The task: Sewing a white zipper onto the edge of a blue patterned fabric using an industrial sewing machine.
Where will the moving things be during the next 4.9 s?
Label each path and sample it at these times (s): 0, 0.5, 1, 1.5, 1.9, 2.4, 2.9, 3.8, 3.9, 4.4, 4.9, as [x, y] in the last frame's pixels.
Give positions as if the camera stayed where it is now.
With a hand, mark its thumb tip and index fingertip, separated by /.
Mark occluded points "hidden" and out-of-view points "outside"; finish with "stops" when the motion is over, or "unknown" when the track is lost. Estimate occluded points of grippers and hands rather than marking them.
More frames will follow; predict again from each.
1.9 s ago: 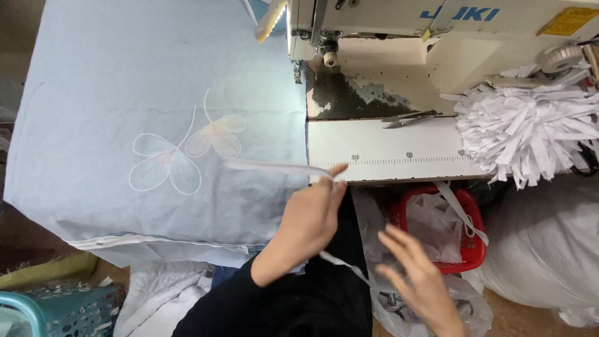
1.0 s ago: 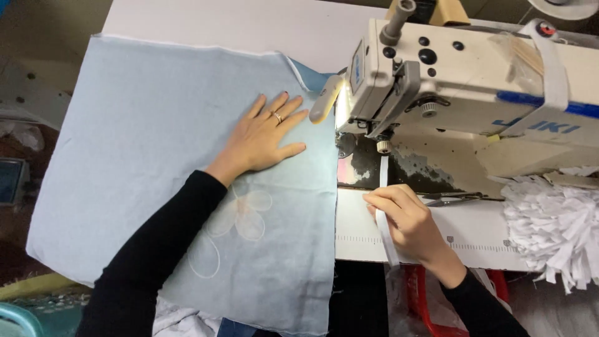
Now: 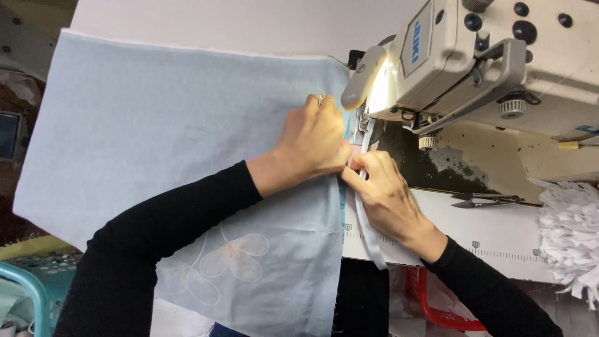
blue fabric cover with embroidered flowers: [197, 159] [198, 146] [194, 142] [198, 138] [198, 133] [198, 105] [224, 124] [225, 119] [228, 120] [231, 117] [216, 182]
long white zipper tape: [366, 225] [359, 216] [352, 220] [355, 222] [356, 220] [359, 221] [376, 235] [374, 231] [374, 231] [377, 233] [369, 235]
left hand: [345, 143]/[329, 131] [317, 90]/[304, 103] [321, 93]/[305, 107] [317, 102]/[326, 107] [323, 119]/[344, 108] [323, 120]/[333, 108] [347, 147]/[366, 137] [346, 144]/[367, 136] [346, 145]/[368, 136] [347, 144]/[369, 135] [308, 281]/[309, 270]
right hand: [356, 176]/[340, 167] [342, 145]/[330, 135] [337, 124]/[332, 116] [344, 133]/[337, 122] [353, 143]/[342, 142] [333, 161]/[330, 138] [351, 194]/[353, 167] [352, 192]/[353, 167] [352, 191]/[353, 166] [354, 189]/[354, 164] [376, 269]/[392, 244]

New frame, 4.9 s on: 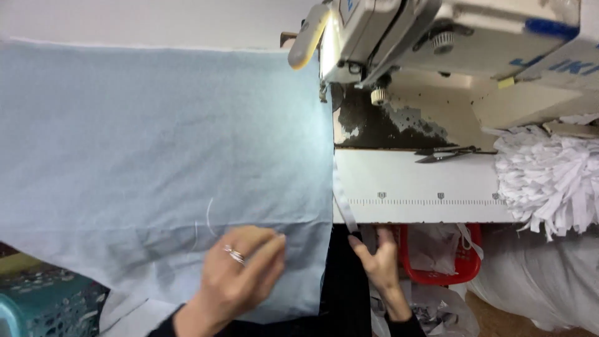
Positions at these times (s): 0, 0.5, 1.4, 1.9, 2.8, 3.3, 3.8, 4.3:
blue fabric cover with embroidered flowers: [173, 164] [176, 214] [178, 209] [174, 189] [208, 218] [209, 217] [197, 220] [205, 229]
long white zipper tape: [344, 206] [338, 230] [337, 227] [336, 211] [336, 264] [336, 260] [337, 259] hidden
left hand: [282, 251]/[281, 240] [319, 300]/[309, 297] [306, 287]/[299, 290] [204, 276]/[202, 260] outside outside outside outside
right hand: [354, 236]/[367, 212] [331, 269]/[323, 261] [309, 272]/[317, 252] [307, 270]/[320, 261] [339, 333]/[317, 323] [325, 330]/[326, 333] outside [337, 336]/outside

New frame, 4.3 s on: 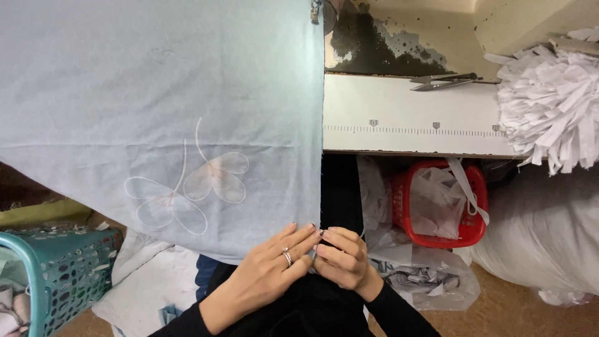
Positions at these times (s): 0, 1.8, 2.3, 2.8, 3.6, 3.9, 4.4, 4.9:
blue fabric cover with embroidered flowers: [173, 117] [220, 30] outside [192, 0] [169, 42] [130, 29] [139, 54] [158, 71]
long white zipper tape: hidden hidden hidden hidden [313, 76] [316, 93] [313, 155] [312, 160]
left hand: [307, 262]/[306, 260] outside unknown
right hand: [315, 254]/[315, 258] [326, 122]/[312, 137] [315, 53]/[304, 57] [318, 63]/[312, 43] [291, 127]/[301, 130] [296, 167]/[311, 175] [289, 238]/[303, 206] [299, 235]/[295, 226]

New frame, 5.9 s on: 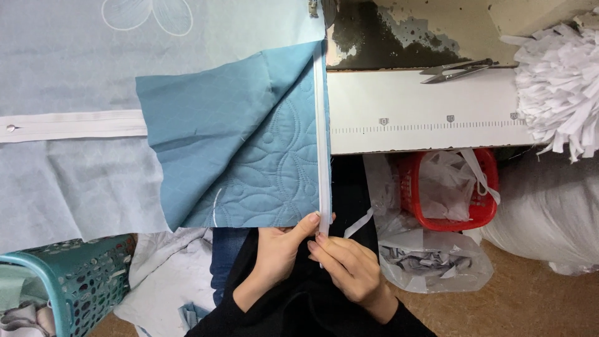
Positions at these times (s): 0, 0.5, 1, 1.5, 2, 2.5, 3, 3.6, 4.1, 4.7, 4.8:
blue fabric cover with embroidered flowers: [164, 103] [158, 97] [116, 82] [141, 83] [151, 91] [192, 95] [189, 52] outside outside outside outside
long white zipper tape: [324, 164] [321, 150] [320, 149] [322, 231] [321, 232] [321, 234] [318, 172] [322, 92] [320, 76] [314, 74] [317, 80]
left hand: [319, 215]/[323, 212] [324, 217]/[324, 211] [257, 124]/[246, 99] [297, 195]/[302, 206] [317, 221]/[321, 214] outside outside unknown
right hand: [316, 256]/[314, 245] [326, 227]/[315, 209] [321, 220]/[312, 208] [322, 221]/[325, 221] [321, 220]/[322, 214] [319, 229]/[320, 228] [314, 165]/[314, 169] [319, 72]/[309, 73] [315, 56]/[305, 43] [295, 54]/[297, 40] [296, 55]/[299, 42]

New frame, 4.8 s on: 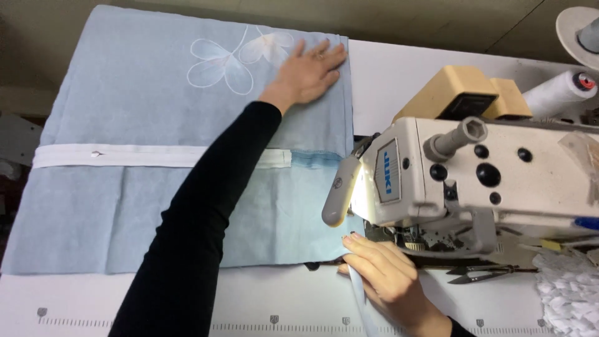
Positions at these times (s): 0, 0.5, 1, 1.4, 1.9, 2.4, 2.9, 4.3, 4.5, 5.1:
blue fabric cover with embroidered flowers: [187, 140] [210, 181] [227, 194] [231, 192] [223, 189] [221, 190] [223, 193] [219, 170] [220, 160] [250, 169]
long white zipper tape: [360, 300] [360, 293] [356, 322] [365, 304] [361, 300] [358, 297] [358, 299] [357, 302] [356, 297] [362, 280]
metal thread snips: [479, 273] [479, 273] [479, 273] [463, 267] [377, 246] [362, 241] hidden hidden hidden hidden
left hand: [341, 74]/[342, 49] [347, 258]/[355, 247] [349, 248]/[348, 254] [357, 260]/[355, 239] [362, 272]/[354, 228] [362, 272]/[353, 227] [362, 273]/[353, 227] [319, 177]/[325, 158] [343, 176]/[343, 145] [345, 144]/[338, 129]
right hand: [340, 265]/[343, 255] [351, 331]/[355, 318] outside [487, 291]/[463, 275] [377, 249]/[376, 223] [366, 239]/[364, 227] [372, 233]/[363, 233] [351, 270]/[343, 256] [351, 265]/[344, 254] [360, 239]/[343, 217]

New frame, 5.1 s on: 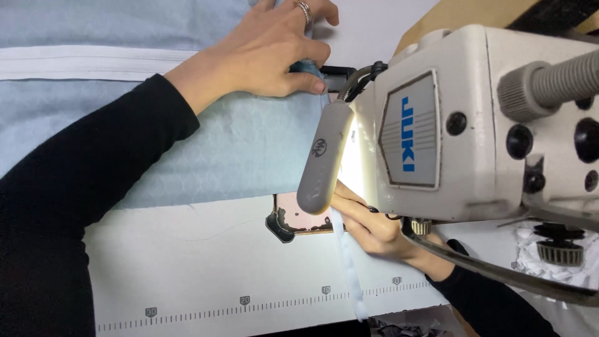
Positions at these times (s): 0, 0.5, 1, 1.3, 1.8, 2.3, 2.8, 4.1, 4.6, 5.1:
blue fabric cover with embroidered flowers: [197, 131] [145, 121] [116, 125] [109, 117] [55, 173] [104, 325] [127, 242] [133, 251] [157, 241] [133, 232]
long white zipper tape: [347, 262] [346, 283] [376, 274] [381, 278] [393, 303] [398, 270] [359, 308] [351, 301] [357, 295] [358, 300]
left hand: [324, 91]/[315, 69] [293, 189]/[281, 189] [293, 181]/[280, 176] [132, 181]/[176, 155] outside [363, 274]/[314, 244] [325, 200]/[313, 199] [323, 226]/[331, 193] [324, 224]/[330, 190] [327, 218]/[336, 187]
right hand: [344, 213]/[324, 189] [332, 273]/[339, 250] [377, 235]/[372, 231] [389, 218]/[385, 221] [370, 245]/[368, 240] [379, 217]/[367, 201] [345, 272]/[335, 271] [344, 221]/[330, 203] [351, 220]/[340, 200] [354, 236]/[352, 231]

